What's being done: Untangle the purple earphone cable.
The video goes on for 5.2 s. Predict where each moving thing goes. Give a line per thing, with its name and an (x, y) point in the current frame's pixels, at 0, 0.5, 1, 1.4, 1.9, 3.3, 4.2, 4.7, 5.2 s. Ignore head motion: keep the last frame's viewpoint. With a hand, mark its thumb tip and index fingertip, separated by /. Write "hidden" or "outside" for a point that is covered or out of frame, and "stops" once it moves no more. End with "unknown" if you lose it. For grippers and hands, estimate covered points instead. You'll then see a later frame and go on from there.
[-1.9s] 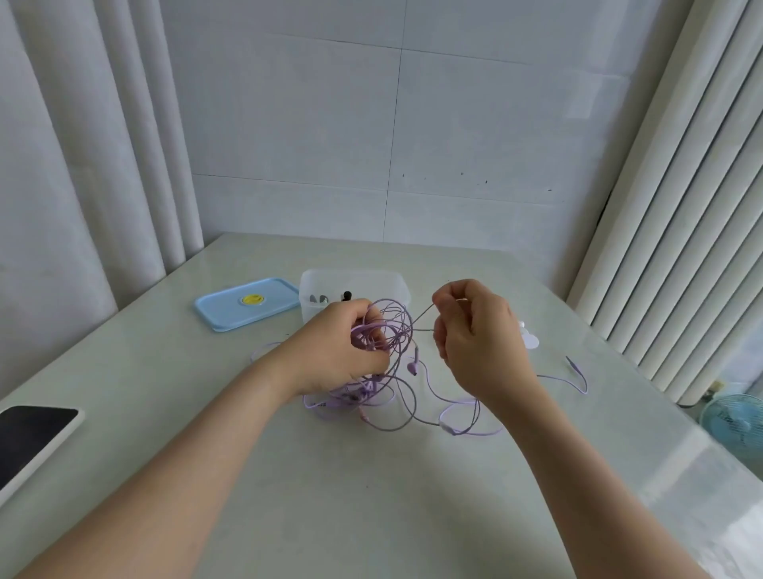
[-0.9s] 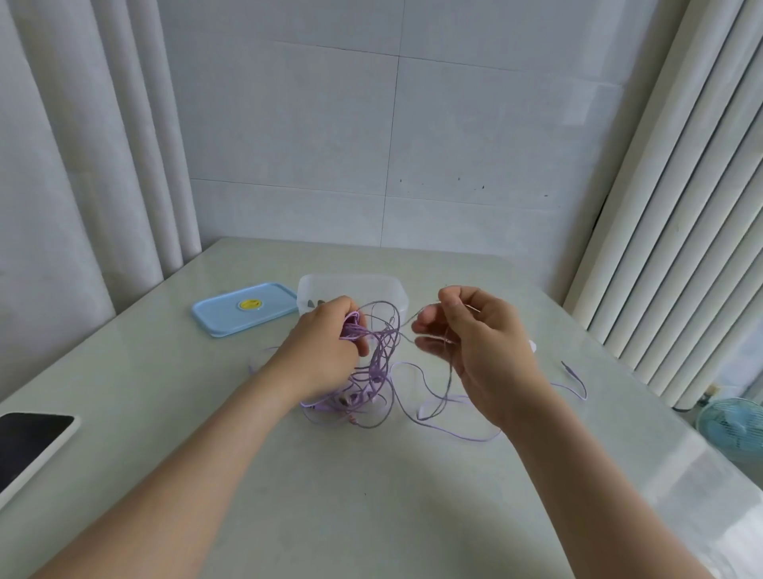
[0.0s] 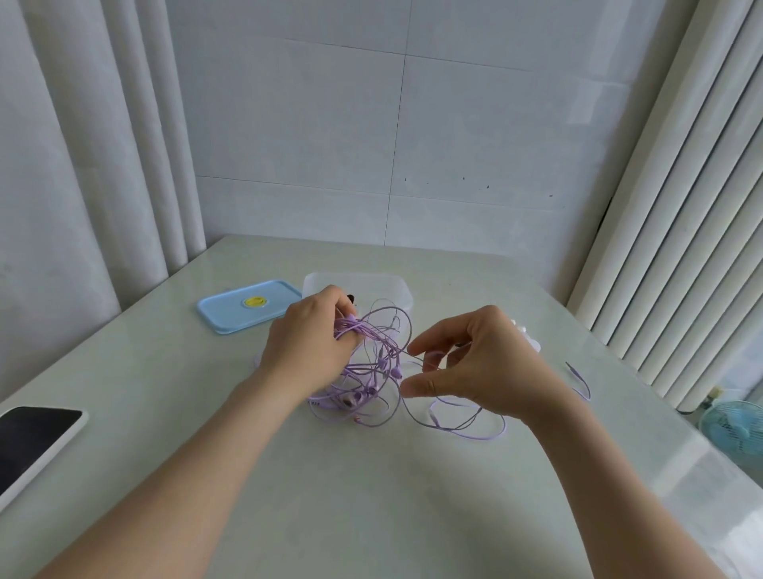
tangled bundle of purple earphones: (367, 368) (365, 359) (383, 361) (384, 368) (391, 375) (391, 370) (383, 371) (389, 373) (383, 370)
left hand: (362, 330)/(352, 318) (346, 331)/(337, 313) (429, 370)/(410, 339) (402, 332)/(401, 324) (394, 301)/(386, 303) (380, 321)/(385, 312) (415, 317)/(403, 321) (421, 337)/(415, 330) (412, 324)/(407, 321)
right hand: (402, 390)/(413, 357) (437, 335)/(432, 345) (420, 325)/(416, 339) (422, 327)/(421, 339) (434, 310)/(416, 333) (454, 301)/(437, 315) (465, 308)/(451, 315) (470, 329)/(457, 332) (431, 306)/(426, 319)

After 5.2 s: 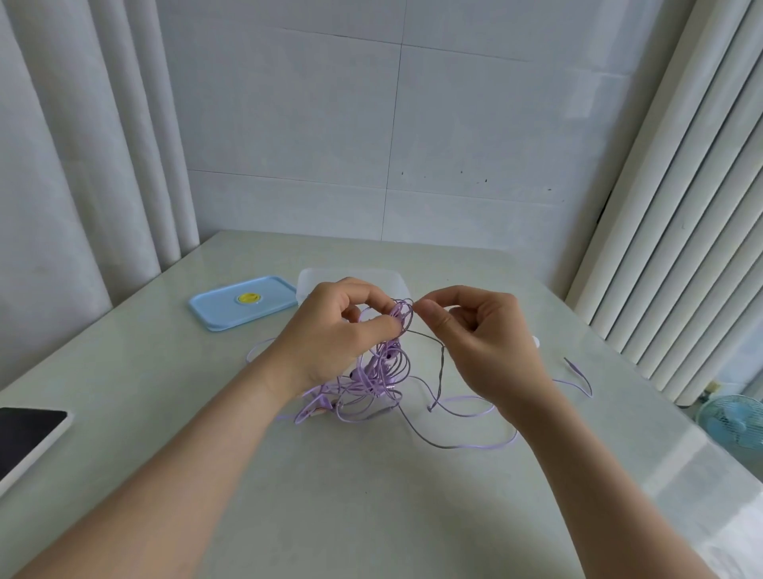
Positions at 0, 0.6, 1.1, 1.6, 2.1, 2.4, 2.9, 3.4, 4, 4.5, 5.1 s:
tangled bundle of purple earphones: (378, 368) (376, 365) (376, 370) (372, 371) (374, 372) (374, 370) (380, 381) (382, 359) (382, 366) (382, 367) (383, 384)
left hand: (408, 321)/(403, 317) (388, 316)/(405, 320) (405, 326)/(408, 326) (401, 322)/(407, 332) (389, 324)/(401, 339) (391, 333)/(392, 345) (415, 361)/(394, 354) (395, 322)/(392, 300) (404, 332)/(414, 300) (384, 330)/(411, 315) (389, 326)/(406, 320)
right hand: (428, 301)/(422, 315) (419, 307)/(413, 307) (415, 316)/(408, 319) (415, 315)/(411, 319) (416, 306)/(410, 306) (425, 300)/(418, 302) (427, 299)/(426, 306) (431, 297)/(424, 303) (449, 287)/(442, 300) (445, 295)/(438, 299) (443, 292)/(436, 296)

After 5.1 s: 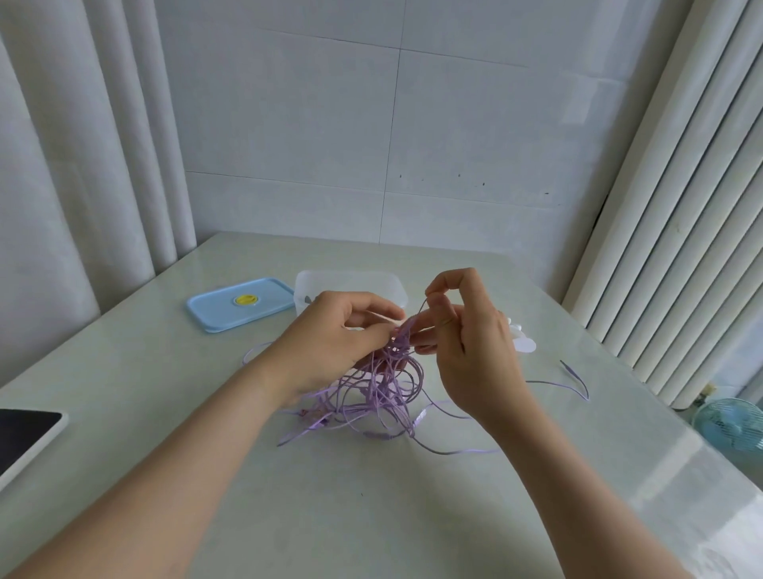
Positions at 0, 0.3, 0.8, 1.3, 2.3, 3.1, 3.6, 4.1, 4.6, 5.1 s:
tangled bundle of purple earphones: (380, 386) (378, 386) (374, 382) (376, 369) (364, 361) (380, 378) (374, 377) (372, 379) (373, 383) (379, 377)
left hand: (386, 328)/(403, 323) (396, 332)/(397, 329) (390, 327)/(384, 320) (375, 315)/(382, 298) (355, 302)/(368, 288) (387, 350)/(405, 305) (400, 349)/(386, 311) (359, 318)/(386, 335) (384, 329)/(373, 331) (344, 297)/(367, 307)
right hand: (441, 294)/(433, 299) (443, 301)/(443, 302) (394, 327)/(412, 321) (417, 313)/(419, 316) (484, 282)/(475, 283) (407, 345)/(403, 351) (442, 311)/(426, 318) (441, 324)/(426, 330) (408, 325)/(408, 336) (431, 321)/(431, 334)

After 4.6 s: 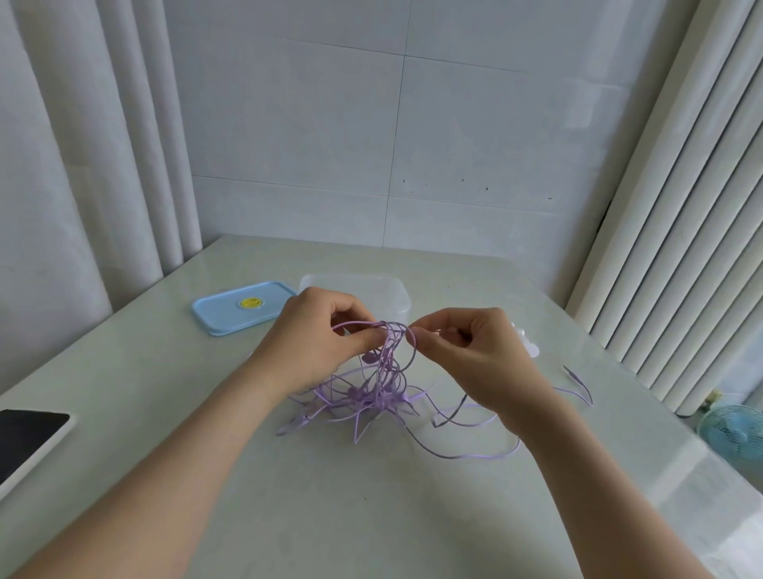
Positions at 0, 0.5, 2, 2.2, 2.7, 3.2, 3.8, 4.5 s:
tangled bundle of purple earphones: (377, 387) (382, 381) (383, 389) (385, 388) (385, 385) (384, 383) (382, 376) (386, 374)
left hand: (387, 333)/(377, 336) (348, 301)/(371, 312) (397, 325)/(409, 321) (400, 325)/(407, 323) (385, 310)/(390, 319) (384, 312)/(377, 313) (384, 302)/(388, 300) (397, 302)/(396, 299)
right hand: (412, 329)/(411, 341) (435, 326)/(434, 339) (431, 317)/(419, 336) (431, 318)/(420, 336) (424, 329)/(417, 347) (411, 329)/(410, 350) (416, 332)/(412, 342) (412, 315)/(405, 328)

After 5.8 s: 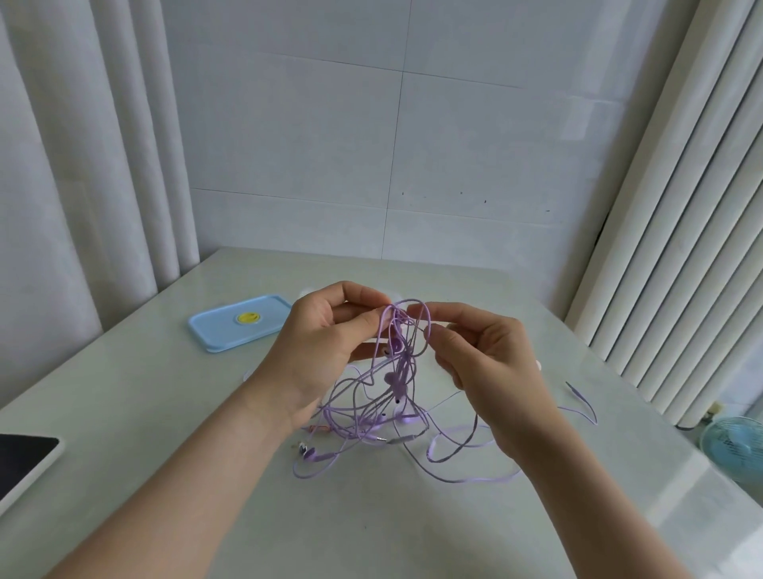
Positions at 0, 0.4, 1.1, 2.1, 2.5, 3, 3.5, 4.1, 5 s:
tangled bundle of purple earphones: (381, 389) (387, 394) (389, 396) (385, 403) (380, 400) (386, 401) (385, 405) (378, 411) (380, 403)
left hand: (386, 315)/(385, 309) (395, 317)/(392, 310) (401, 350)/(406, 305) (412, 348)/(397, 319) (395, 339)/(385, 313) (397, 338)/(406, 314) (387, 336)/(396, 333) (398, 343)/(404, 337) (390, 335)/(396, 307)
right hand: (431, 326)/(415, 317) (416, 323)/(413, 326) (428, 327)/(421, 336) (419, 345)/(411, 326) (414, 343)/(408, 335) (419, 347)/(408, 321) (414, 341)/(410, 350) (415, 342)/(406, 360) (420, 337)/(421, 346)

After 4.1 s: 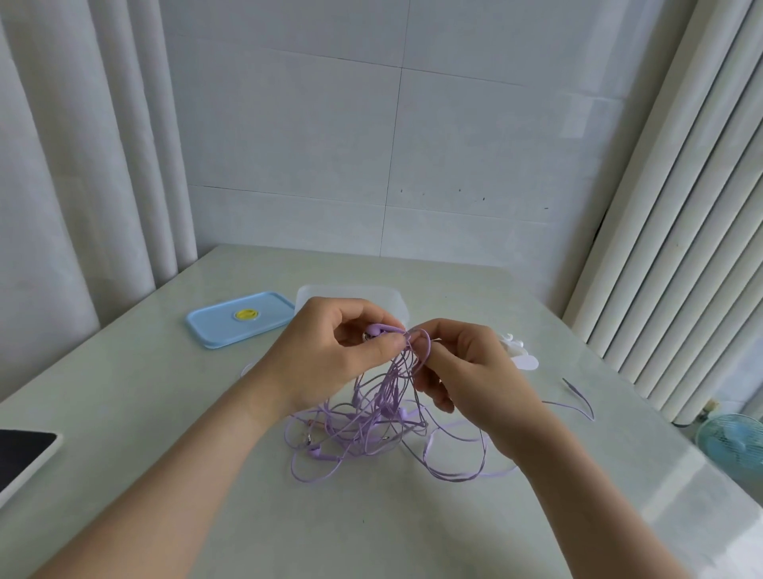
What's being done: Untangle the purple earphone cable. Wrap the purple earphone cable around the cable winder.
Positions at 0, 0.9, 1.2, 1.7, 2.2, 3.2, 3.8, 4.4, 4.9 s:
tangled bundle of purple earphones: (377, 406) (378, 397) (377, 396) (369, 382) (380, 391) (305, 404) (260, 380) (290, 386) (290, 386)
left hand: (396, 338)/(402, 332) (388, 331)/(395, 303) (375, 339)/(395, 317) (300, 329)/(352, 330) (408, 388)/(407, 344) (312, 334)/(331, 342) (365, 342)/(342, 359) (415, 366)/(398, 375) (482, 344)/(475, 351)
right hand: (414, 337)/(405, 355) (418, 333)/(420, 341) (433, 325)/(426, 335) (459, 311)/(444, 328) (452, 303)/(439, 336) (466, 331)/(480, 362) (455, 344)/(452, 385) (578, 405)/(571, 393) (558, 377)/(545, 351)

